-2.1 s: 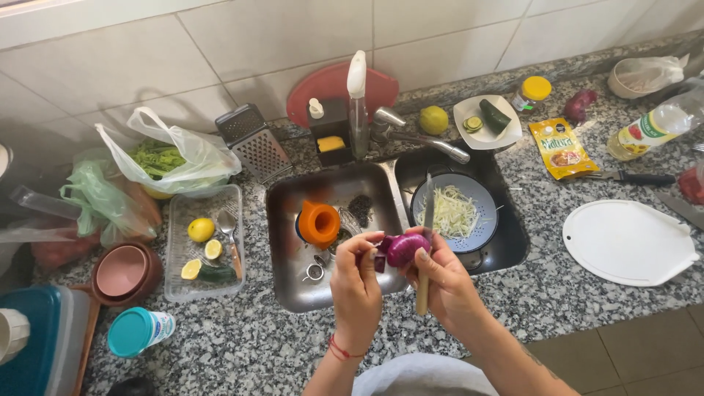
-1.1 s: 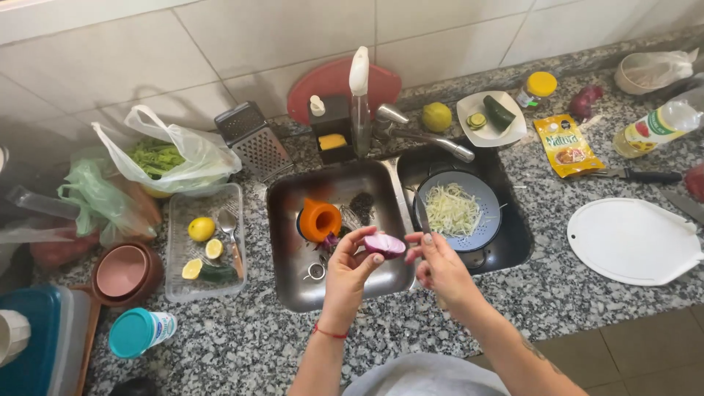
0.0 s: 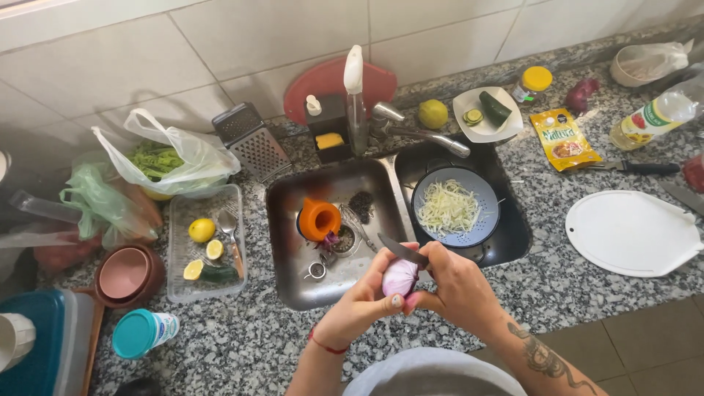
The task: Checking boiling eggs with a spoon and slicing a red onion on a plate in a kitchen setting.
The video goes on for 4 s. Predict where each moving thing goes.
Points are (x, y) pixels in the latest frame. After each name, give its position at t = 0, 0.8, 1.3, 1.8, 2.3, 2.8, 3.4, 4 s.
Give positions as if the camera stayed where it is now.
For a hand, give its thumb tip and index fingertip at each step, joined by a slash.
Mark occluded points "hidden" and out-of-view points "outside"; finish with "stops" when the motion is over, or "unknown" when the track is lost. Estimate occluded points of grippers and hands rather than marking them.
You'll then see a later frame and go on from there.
peeled red onion half: (399, 277) (393, 271) (373, 268) (354, 256) (311, 240) (325, 257) (377, 200) (384, 211)
small knife with cream handle: (420, 260) (405, 256) (375, 256) (362, 248) (356, 247) (444, 151) (390, 103) (392, 109)
chrome faucet spout: (433, 137) (433, 137) (433, 137) (433, 137) (433, 137) (423, 134) (383, 159) (383, 159)
red onion end slice: hidden hidden hidden hidden (377, 235) (373, 277) stops
left hand: (404, 296)/(417, 247) (409, 284)/(389, 237) (388, 277)/(364, 239) (368, 259)/(343, 226) (330, 243)/(296, 215) (336, 253)/(319, 235) (386, 202)/(371, 177) (394, 213)/(380, 189)
right hand: (403, 307)/(420, 261) (411, 283)/(420, 279) (384, 264)/(370, 266) (362, 247)/(358, 266) (354, 233)/(354, 268) (460, 160)/(453, 139) (383, 120)/(383, 104) (384, 114)/(381, 98)

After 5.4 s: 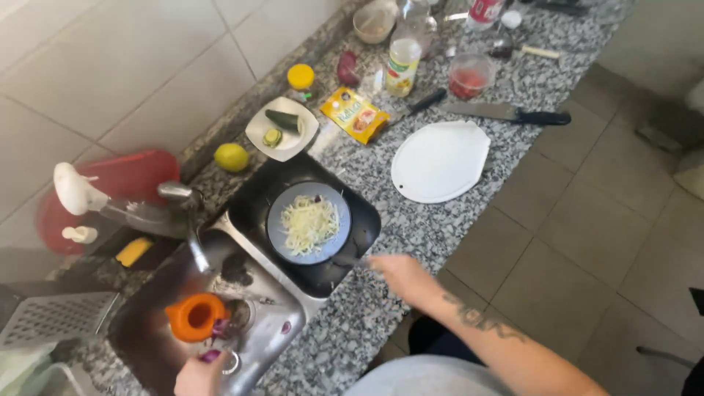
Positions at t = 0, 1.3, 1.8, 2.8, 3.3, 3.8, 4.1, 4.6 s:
peeled red onion half: (210, 356) (448, 163) (448, 163) (452, 165) (450, 167) (457, 160) (448, 158) (443, 162)
small knife with cream handle: (372, 264) (538, 138) (500, 134) (490, 164) (479, 158) (483, 176) (497, 161) (492, 161)
left hand: (230, 350)/(209, 366) (320, 194)/(319, 197) (308, 268)/(283, 257) (459, 172)/(457, 150) (455, 175)/(453, 153) (460, 166)/(460, 153) (460, 164)/(455, 137) (453, 169)/(452, 149)
right hand: (386, 268)/(364, 265) (540, 146)/(545, 139) (512, 146)/(503, 134) (499, 177)/(491, 167) (486, 167)/(477, 159) (494, 191)/(487, 175) (508, 177)/(499, 159) (501, 175)/(491, 160)

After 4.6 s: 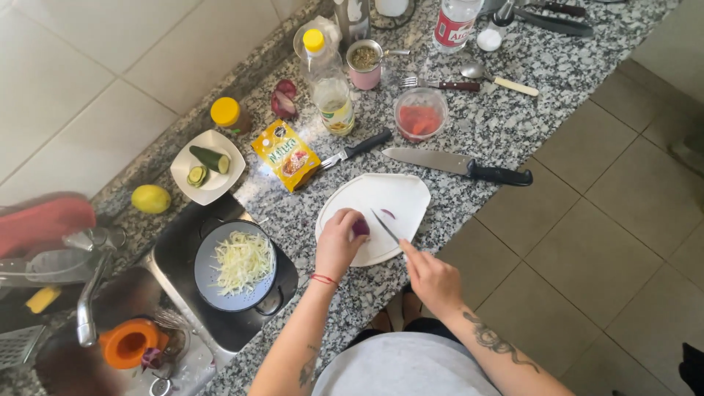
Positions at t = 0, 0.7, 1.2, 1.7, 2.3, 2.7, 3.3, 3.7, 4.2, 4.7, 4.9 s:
small knife with cream handle: (399, 243) (384, 242) (386, 245) (383, 242) (377, 243) (385, 248) (378, 240) (368, 230) (374, 232) (385, 248) (389, 255)
right hand: (407, 260)/(396, 243) (396, 260)/(384, 243) (394, 261)/(388, 246) (392, 260)/(383, 246) (386, 262)/(376, 246) (393, 261)/(387, 248) (386, 257)/(377, 244) (375, 248)/(370, 237) (383, 254)/(374, 236) (391, 266)/(387, 250) (394, 269)/(392, 255)

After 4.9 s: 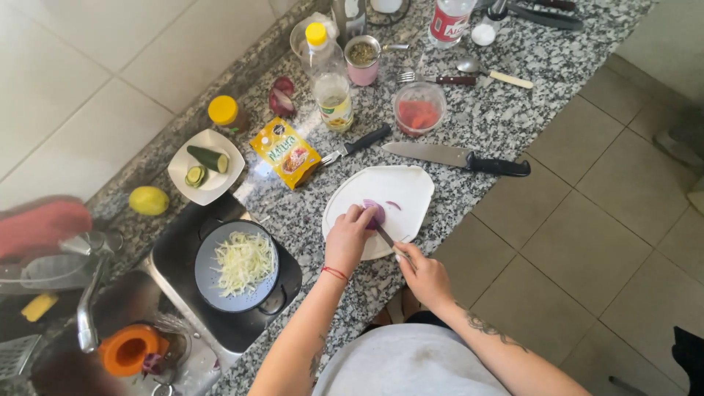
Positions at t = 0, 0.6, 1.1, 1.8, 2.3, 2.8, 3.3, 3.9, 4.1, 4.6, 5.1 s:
small knife with cream handle: (394, 246) (385, 231) (384, 236) (390, 241) (387, 235) (375, 224) (388, 242) (387, 239) (385, 237) (373, 226) (387, 243)
left hand: (373, 235)/(373, 211) (374, 233)/(364, 215) (372, 233)/(364, 216) (373, 233)/(373, 212) (374, 233)/(364, 215) (371, 232)/(363, 217) (372, 232)/(370, 213) (372, 236)/(364, 218) (372, 235)/(362, 219) (369, 232)/(362, 219) (370, 232)/(372, 214)
right hand: (399, 260)/(396, 246) (392, 246)/(384, 236) (391, 254)/(385, 241) (398, 254)/(393, 242) (395, 253)/(390, 241) (383, 243)/(379, 233) (394, 259)/(389, 245) (396, 256)/(389, 244) (393, 254)/(389, 243) (382, 246)/(376, 236) (392, 259)/(387, 244)

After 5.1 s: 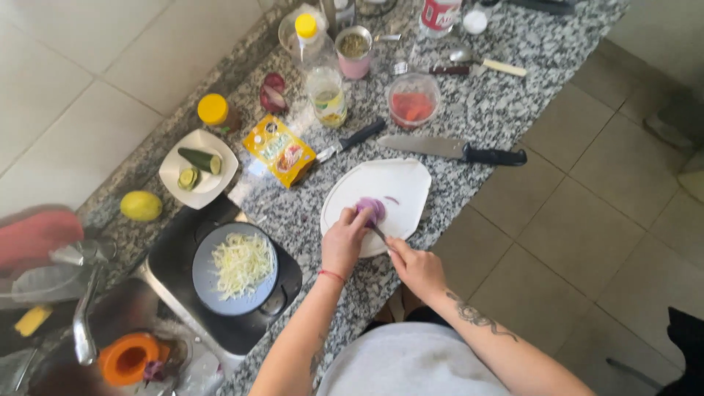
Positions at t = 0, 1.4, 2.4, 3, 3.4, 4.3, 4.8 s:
small knife with cream handle: (386, 240) (382, 239) (373, 224) (366, 224) (384, 243) (374, 230) (369, 226)
left hand: (369, 230)/(371, 212) (368, 230)/(360, 215) (367, 230)/(359, 220) (365, 230)/(359, 219) (365, 230)/(362, 215) (365, 231)/(358, 220) (364, 230)/(358, 220)
right hand: (392, 256)/(387, 241) (391, 257)/(383, 244) (381, 241)/(374, 228) (379, 245)/(367, 227) (392, 260)/(386, 244) (385, 254)/(375, 235) (376, 245)/(370, 231)

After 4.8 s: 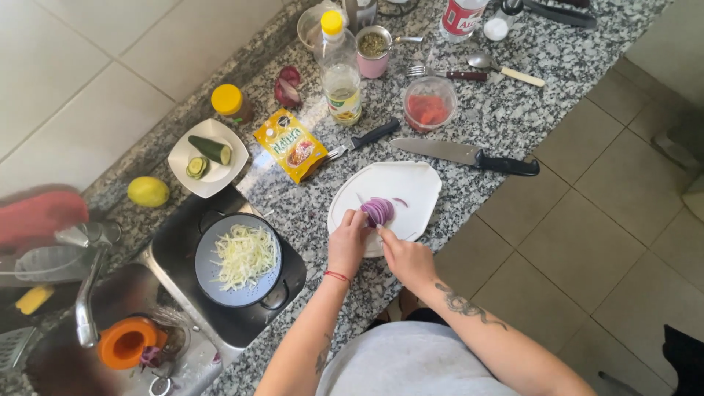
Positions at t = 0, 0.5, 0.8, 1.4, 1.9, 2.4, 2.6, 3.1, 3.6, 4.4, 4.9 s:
small knife with cream handle: (378, 225) (388, 242) (391, 243) (387, 239) (389, 243) (386, 243) (379, 236) (378, 232) (379, 234) (394, 254) (404, 258)
left hand: (372, 229)/(367, 219) (372, 230)/(367, 218) (372, 230)/(366, 217) (374, 231)/(365, 218) (364, 231)/(365, 217) (363, 225)/(363, 218) (364, 221)/(364, 218) (363, 215)/(364, 218) (366, 223)/(366, 217) (371, 237)/(375, 213) (374, 230)/(379, 205)
right hand: (385, 245)/(379, 231) (398, 261)/(387, 241) (399, 261)/(394, 246) (396, 260)/(388, 243) (403, 263)/(390, 245) (400, 265)/(386, 245) (396, 257)/(380, 237) (392, 249)/(377, 231) (387, 252)/(382, 241) (407, 274)/(394, 253) (415, 281)/(409, 263)

